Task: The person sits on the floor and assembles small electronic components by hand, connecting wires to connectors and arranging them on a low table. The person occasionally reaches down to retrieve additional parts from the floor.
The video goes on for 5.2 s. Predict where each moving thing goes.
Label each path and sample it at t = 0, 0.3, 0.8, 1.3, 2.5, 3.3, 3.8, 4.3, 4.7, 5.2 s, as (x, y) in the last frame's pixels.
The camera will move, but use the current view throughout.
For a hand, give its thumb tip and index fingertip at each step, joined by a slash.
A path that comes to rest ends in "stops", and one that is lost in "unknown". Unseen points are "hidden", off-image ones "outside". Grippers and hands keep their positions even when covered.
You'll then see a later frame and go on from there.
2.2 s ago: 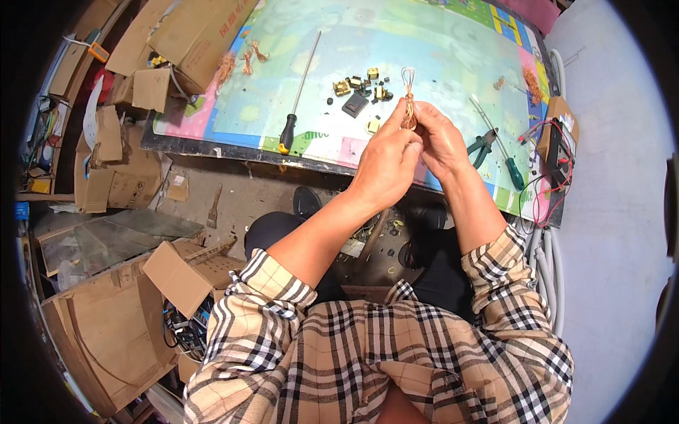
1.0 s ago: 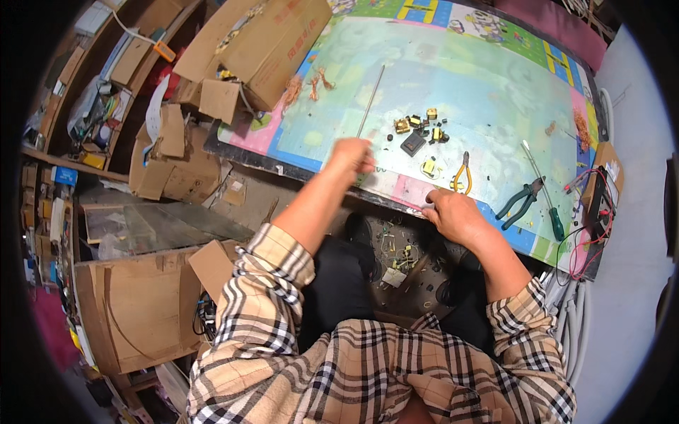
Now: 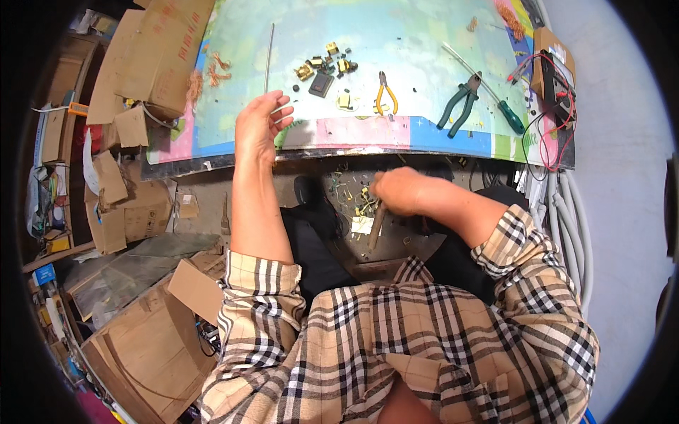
yellow-handled cutting pliers: (385, 92) (385, 92) (385, 90) (407, 89) (378, 120) (378, 73) stops
small yellow transformer: (345, 101) (345, 101) (345, 101) (344, 99) (321, 89) (348, 126) (341, 91) (348, 73) (353, 68) (351, 64)
left hand: (272, 94)/(279, 90) (277, 85)/(285, 84) (336, 97)/(331, 95) (346, 110)/(345, 96) (324, 93)/(326, 86) (344, 128)/(348, 121) (342, 97)/(342, 85) (360, 87)/(350, 67) (363, 83)/(351, 59) (351, 76)/(354, 63)
right hand: (392, 196)/(384, 192) (414, 140)/(413, 133) (387, 108)/(407, 94) (413, 109)/(423, 93) (393, 132)/(392, 113) (423, 110)/(433, 109) (364, 103)/(367, 87) (367, 87)/(362, 71) (369, 81)/(367, 67) (367, 78)/(366, 64)

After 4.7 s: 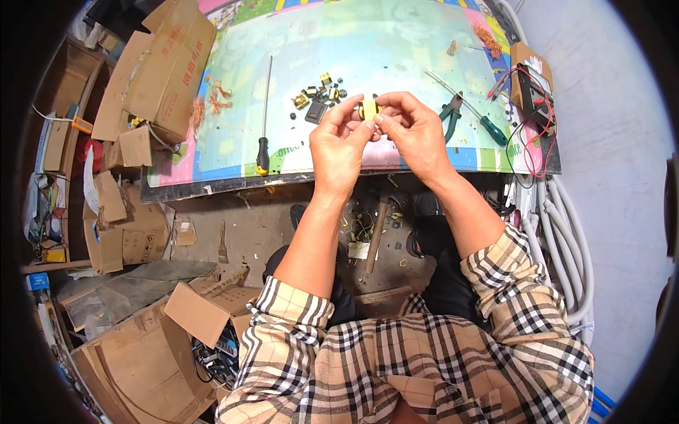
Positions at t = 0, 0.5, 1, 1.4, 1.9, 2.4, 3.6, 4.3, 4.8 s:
small yellow transformer: (368, 109) (369, 106) (378, 106) (375, 108) (382, 104) (372, 122) (337, 157) (308, 239) (328, 230)
wooden-handled claw hammer: (378, 231) (378, 231) (378, 231) (378, 231) (378, 231) (378, 231) (378, 231) (399, 236) (405, 230)
left hand: (374, 121)/(361, 97) (363, 114)/(364, 101) (352, 104)/(374, 110) (349, 96)/(375, 116) (365, 104)/(375, 110) (355, 111)/(367, 116) (329, 146)/(328, 139) (316, 240)/(317, 237) (345, 232)/(342, 230)
right hand: (379, 119)/(377, 105) (379, 117)/(377, 103) (378, 115)/(380, 98) (378, 115)/(379, 98) (380, 113)/(384, 104) (383, 126)/(380, 117) (447, 131)/(449, 131) (399, 247)/(410, 244) (411, 222)/(411, 222)

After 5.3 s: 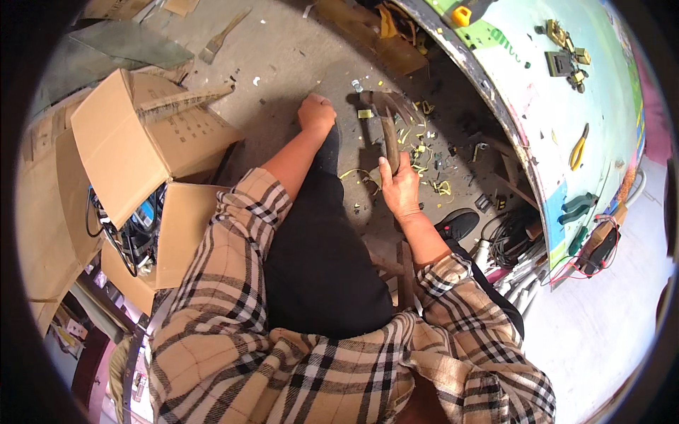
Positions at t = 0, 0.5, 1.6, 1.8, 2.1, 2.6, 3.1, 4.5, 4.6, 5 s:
small yellow transformer: (365, 113) (365, 113) (365, 113) (365, 113) (360, 117) (352, 122) (357, 113) stops
wooden-handled claw hammer: (390, 141) (396, 140) (376, 146) (381, 140) (377, 152) (398, 141) (398, 147) (373, 136) (367, 142) (400, 139)
left hand: (325, 101)/(325, 104) (328, 100)/(328, 103) (329, 108)/(327, 108) (330, 110)/(329, 111) (328, 109)/(327, 110) (339, 123)/(345, 115) (351, 109)/(348, 114) (313, 88)/(314, 89) (315, 89)/(314, 89) (353, 114)/(342, 104)
right hand: (381, 162)/(391, 161) (387, 158)/(398, 160) (375, 159)/(385, 159) (377, 158)/(387, 159) (374, 165)/(383, 162) (385, 159)/(392, 163) (386, 165)/(391, 169) (370, 149)/(380, 148) (367, 154)/(377, 151) (393, 154)/(402, 156)

